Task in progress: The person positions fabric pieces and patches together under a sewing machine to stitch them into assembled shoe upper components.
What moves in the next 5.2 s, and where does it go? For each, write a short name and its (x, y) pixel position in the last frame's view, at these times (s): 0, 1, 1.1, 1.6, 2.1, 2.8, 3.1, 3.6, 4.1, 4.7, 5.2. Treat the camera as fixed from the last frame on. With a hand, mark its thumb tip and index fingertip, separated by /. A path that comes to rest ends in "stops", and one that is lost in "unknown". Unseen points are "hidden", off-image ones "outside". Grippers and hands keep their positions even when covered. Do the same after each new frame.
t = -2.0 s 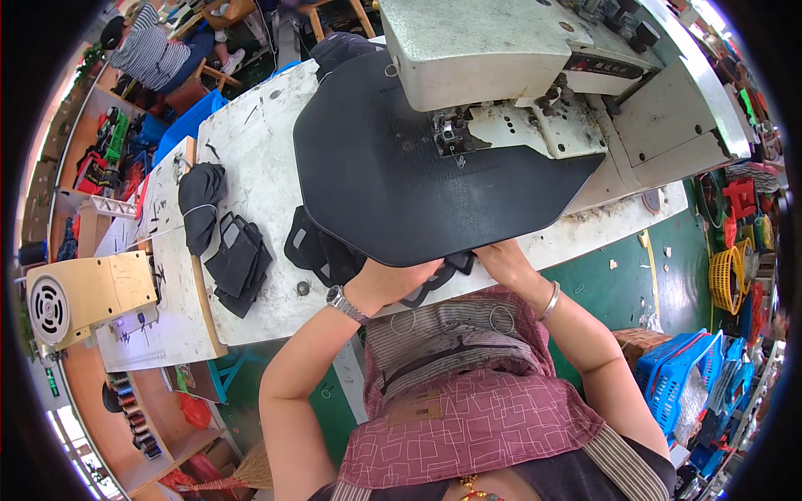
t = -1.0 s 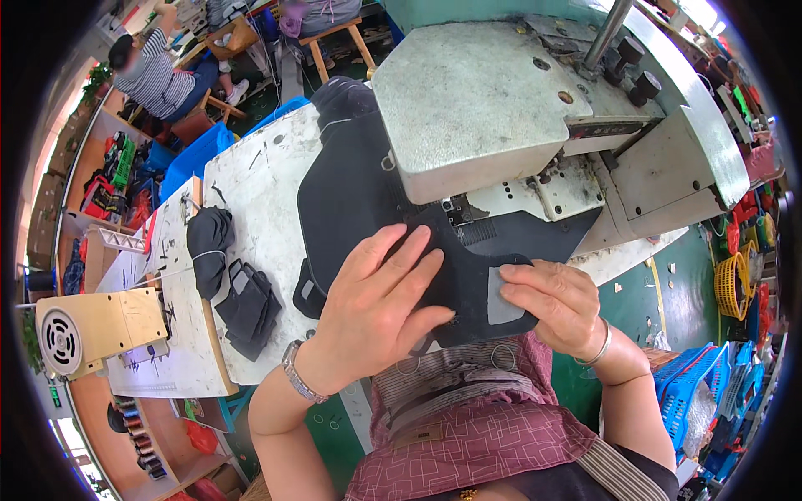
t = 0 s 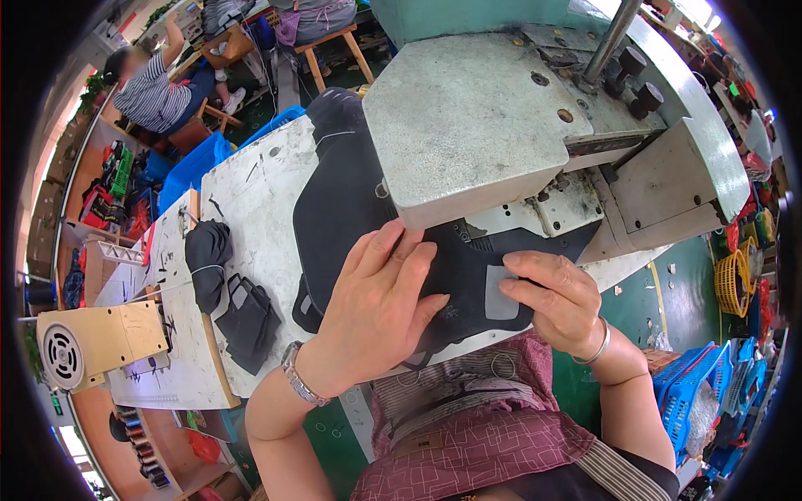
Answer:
black fabric piece with grey patch: (454, 278) (405, 246) (396, 235) (361, 189) (366, 231) (357, 209) (357, 223) (412, 273) (382, 241) (350, 196) (327, 354)
left hand: (435, 302)/(431, 246) (420, 254)/(411, 202) (418, 246)/(417, 196) (411, 232)/(412, 208) (404, 251)/(402, 222) (400, 254)/(412, 229) (402, 252)/(412, 224) (413, 271)/(418, 226) (408, 246)/(404, 218) (385, 221)/(368, 179) (308, 368)/(320, 335)
right hand: (518, 297)/(508, 282) (502, 290)/(477, 267) (496, 290)/(469, 268) (473, 292)/(452, 267) (471, 289)/(451, 262) (473, 283)/(463, 266) (472, 281)/(460, 262) (474, 282)/(466, 266) (474, 284)/(466, 269) (477, 284)/(468, 262) (404, 386)/(397, 380)

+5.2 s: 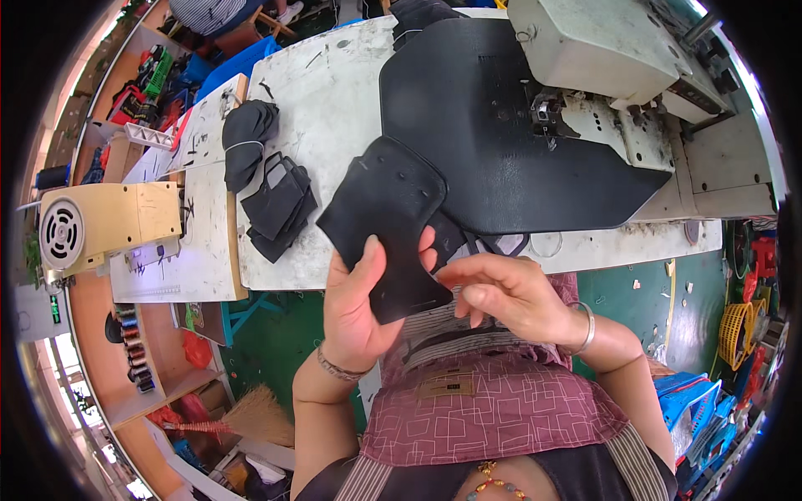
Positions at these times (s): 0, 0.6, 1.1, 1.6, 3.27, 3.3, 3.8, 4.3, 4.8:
black fabric piece with grey patch: (386, 225) (288, 198) (294, 189) stops
black fabric piece with grey patch: hidden hidden hidden (525, 281) (535, 173) (536, 171) (518, 154) (499, 137) (471, 93)
left hand: (358, 240)/(380, 205) (310, 207)/(295, 181) (452, 233)/(466, 216) (476, 268)/(483, 232) (521, 210)/(523, 132) (522, 209)/(522, 129) (505, 187)/(507, 122) (502, 161)/(500, 105) (509, 128)/(515, 90)
right hand: (459, 287)/(451, 279) (478, 327)/(488, 318) (531, 242)/(531, 228) (568, 298)/(564, 284) (595, 210)/(595, 191) (596, 207)/(596, 188) (590, 198)/(587, 176) (582, 201)/(570, 174) (561, 196)/(547, 164)

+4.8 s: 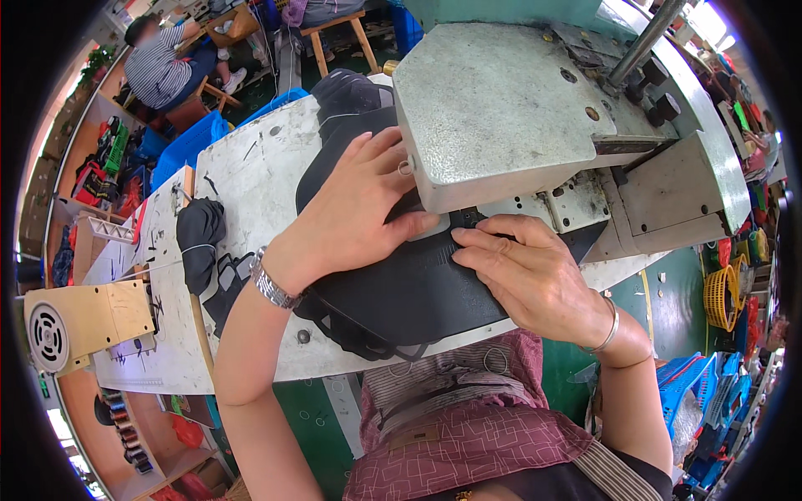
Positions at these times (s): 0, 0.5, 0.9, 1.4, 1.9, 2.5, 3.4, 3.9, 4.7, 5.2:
black fabric piece with grey patch: (386, 194) (370, 203) (359, 246) (362, 190) (357, 202) (427, 257) (359, 179) (305, 331) (237, 297) (237, 297)
left hand: (428, 223)/(431, 179) (411, 233)/(420, 211) (420, 255)/(420, 215) (417, 253)/(432, 224) (416, 246)/(423, 214) (424, 268)/(432, 223) (399, 205)/(395, 158) (293, 365)/(299, 322) (360, 327)/(348, 302) (447, 327)/(447, 302)
right hand: (489, 278)/(468, 254) (481, 273)/(469, 250) (483, 273)/(471, 249) (484, 272)/(478, 257) (483, 269)/(472, 251) (490, 274)/(485, 265) (482, 277)/(475, 255) (418, 388)/(404, 378) (455, 348)/(452, 336) (478, 285)/(473, 271)

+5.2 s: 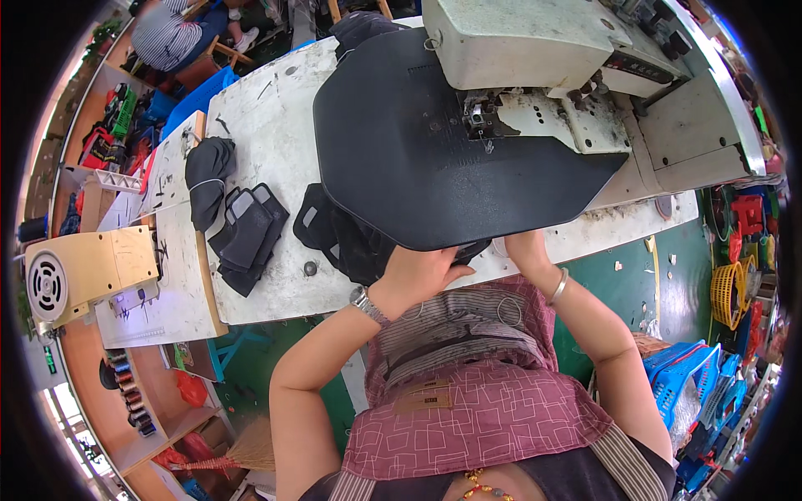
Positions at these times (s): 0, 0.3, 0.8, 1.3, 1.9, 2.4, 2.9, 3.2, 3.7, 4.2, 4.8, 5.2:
black fabric piece with grey patch: hidden (486, 340) (488, 224) (486, 189) (486, 179) (467, 166) (442, 152) (416, 128) (393, 89) (385, 157) (384, 105) (383, 124)
left hand: (462, 264)/(463, 237) (463, 321)/(457, 276) (472, 255)/(458, 189) (482, 225)/(463, 142) (471, 217)/(468, 144) (450, 190)/(447, 127) (448, 172)/(436, 111) (443, 142)/(449, 97) (442, 137)/(447, 112) (440, 164)/(450, 129) (433, 155)/(451, 132) (436, 162)/(449, 126)
right hand: (495, 223)/(490, 207) (540, 339)/(537, 331) (558, 233)/(540, 217) (554, 211)/(541, 190) (553, 201)/(547, 182) (548, 193)/(536, 167) (536, 199)/(520, 170) (525, 201)/(500, 170) (509, 197)/(488, 168) (510, 194)/(494, 160) (508, 191)/(496, 160) (508, 188)/(494, 153)

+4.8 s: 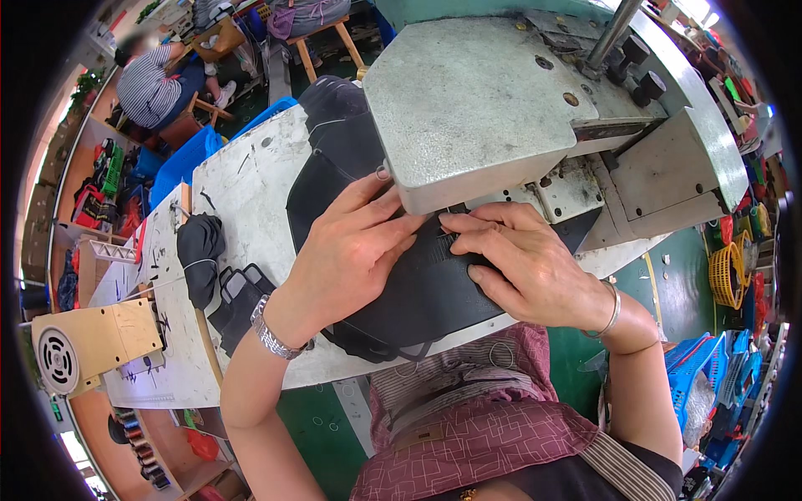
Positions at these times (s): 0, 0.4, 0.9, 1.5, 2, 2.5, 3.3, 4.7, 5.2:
black fabric piece with grey patch: (353, 198) (355, 218) (421, 256) (376, 211) (393, 315) (330, 356) (257, 296) stops
black fabric piece with grey patch: hidden hidden hidden hidden hidden hidden hidden (435, 302) (453, 290)
left hand: (405, 244)/(420, 222) (409, 251)/(416, 216) (417, 261)/(415, 214) (407, 223)/(400, 180) (412, 358)/(410, 308) (323, 389)/(319, 349) (430, 312)/(433, 294) (452, 369)/(418, 299) (439, 309)/(436, 250)
right hand: (480, 272)/(464, 247) (479, 269)/(462, 242) (484, 275)/(475, 263) (478, 272)/(464, 249) (508, 338)/(503, 338) (399, 377)/(404, 385) (451, 311)/(448, 299) (498, 327)/(491, 314) (507, 303)/(496, 291)

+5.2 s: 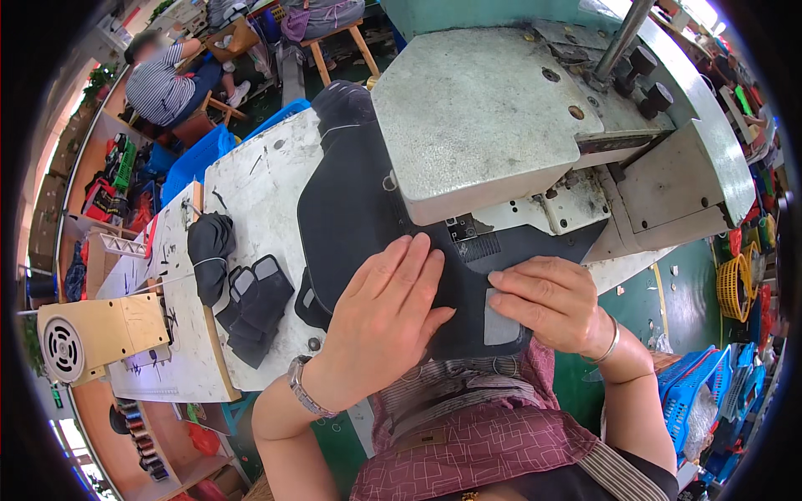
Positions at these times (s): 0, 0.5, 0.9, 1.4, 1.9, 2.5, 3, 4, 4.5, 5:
black fabric piece with grey patch: (456, 298) (467, 282) (461, 269) (443, 256) (414, 245) (367, 202) (366, 261) (365, 231) (429, 258) (383, 229)
left hand: (442, 316)/(440, 259) (446, 302)/(446, 244) (446, 297)/(447, 237) (423, 283)/(425, 228) (421, 264)/(412, 215) (418, 244)/(425, 216) (421, 271)/(426, 229) (421, 274)/(424, 229) (423, 271)/(425, 222) (417, 242)/(403, 216)
right hand: (509, 313)/(499, 300) (520, 295)/(510, 280) (524, 284)/(513, 269) (518, 275)/(502, 258) (506, 286)/(483, 263) (490, 286)/(462, 261) (484, 280)/(463, 258) (485, 274)/(467, 252) (488, 281)/(476, 269) (483, 279)/(467, 259)

